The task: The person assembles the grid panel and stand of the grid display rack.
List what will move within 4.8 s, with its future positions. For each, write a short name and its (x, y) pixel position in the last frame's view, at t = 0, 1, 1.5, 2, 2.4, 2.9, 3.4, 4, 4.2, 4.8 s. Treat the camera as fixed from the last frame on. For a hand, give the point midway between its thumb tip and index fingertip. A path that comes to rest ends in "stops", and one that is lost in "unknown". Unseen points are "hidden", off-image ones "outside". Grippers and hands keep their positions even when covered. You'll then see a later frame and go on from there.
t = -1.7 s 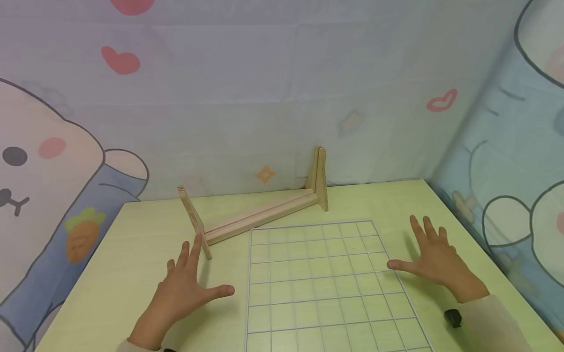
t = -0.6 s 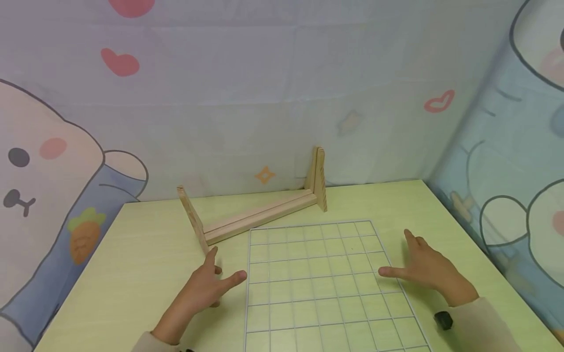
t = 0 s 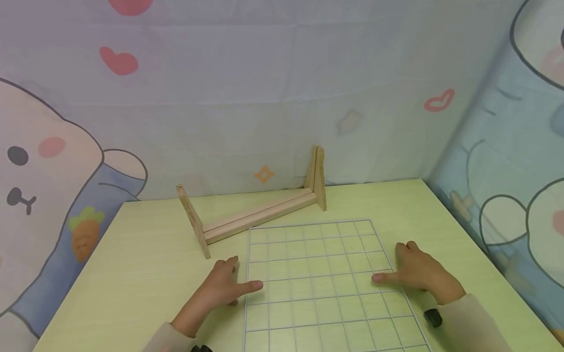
white wire grid panel: (324, 286) (324, 286) (324, 285) (324, 284) (324, 284) (327, 280) (325, 280) (323, 272) (324, 271) (325, 261)
left hand: (248, 263) (258, 277) (257, 273) (257, 273) (255, 273) (257, 264) (256, 263) (253, 255) (253, 254) (253, 244)
right hand: (378, 263) (367, 262) (370, 255) (376, 250) (377, 249) (376, 248) (375, 250) (375, 242) (376, 239) (382, 229)

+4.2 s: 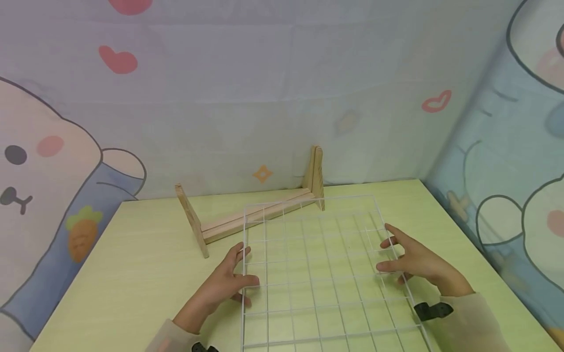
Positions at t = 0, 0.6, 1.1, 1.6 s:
white wire grid panel: (322, 270) (323, 260) (319, 253) (316, 253)
left hand: (251, 253) (251, 244) (250, 234) (252, 229)
right hand: (373, 238) (380, 229) (378, 224) (374, 223)

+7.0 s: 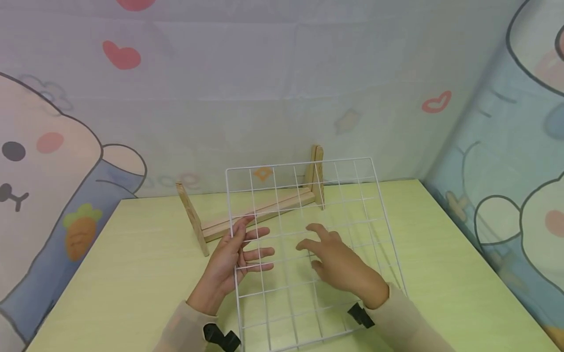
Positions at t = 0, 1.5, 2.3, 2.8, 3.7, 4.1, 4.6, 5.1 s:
white wire grid panel: (310, 244) (323, 235) (332, 232) (340, 232) (345, 232) stops
wooden rack stand: (258, 213) (258, 213) (258, 213) (258, 213) (258, 212) (258, 212) (261, 213) (272, 217)
left hand: (250, 216) (255, 227) (235, 237) (189, 217) (198, 203) (199, 203) (202, 203) (210, 205)
right hand: (303, 251) (310, 240) (317, 237) (323, 237) (328, 236) stops

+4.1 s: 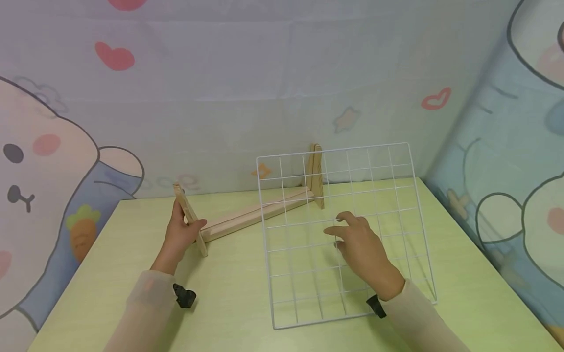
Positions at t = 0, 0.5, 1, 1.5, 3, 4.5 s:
white wire grid panel: (344, 231) (344, 231) (346, 230) (346, 229) (349, 222) (320, 105)
wooden rack stand: (256, 212) (260, 213) (271, 217) (279, 222) (306, 243) (315, 247)
left hand: (197, 203) (200, 204) (208, 205) (217, 207) (241, 218) (247, 222)
right hand: (326, 235) (327, 235) (328, 235) (328, 234) (329, 223) (300, 121)

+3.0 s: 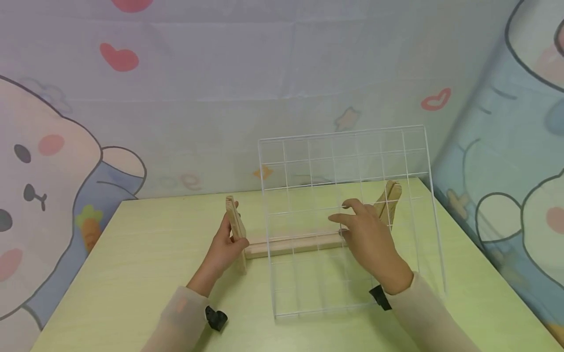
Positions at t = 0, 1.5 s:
white wire grid panel: (351, 221) (323, 105)
right hand: (331, 222) (303, 122)

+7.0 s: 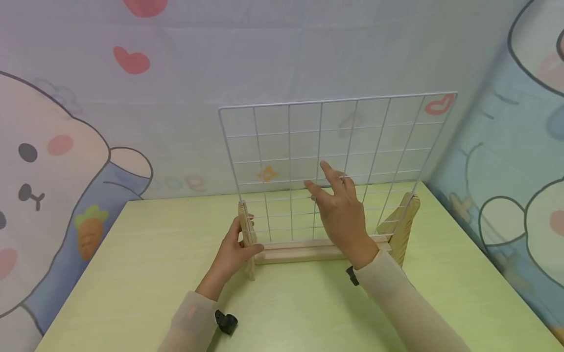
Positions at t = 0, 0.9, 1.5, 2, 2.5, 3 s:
white wire grid panel: (331, 177) (330, 185) stops
right hand: (305, 189) (306, 194) (307, 196) (309, 198) stops

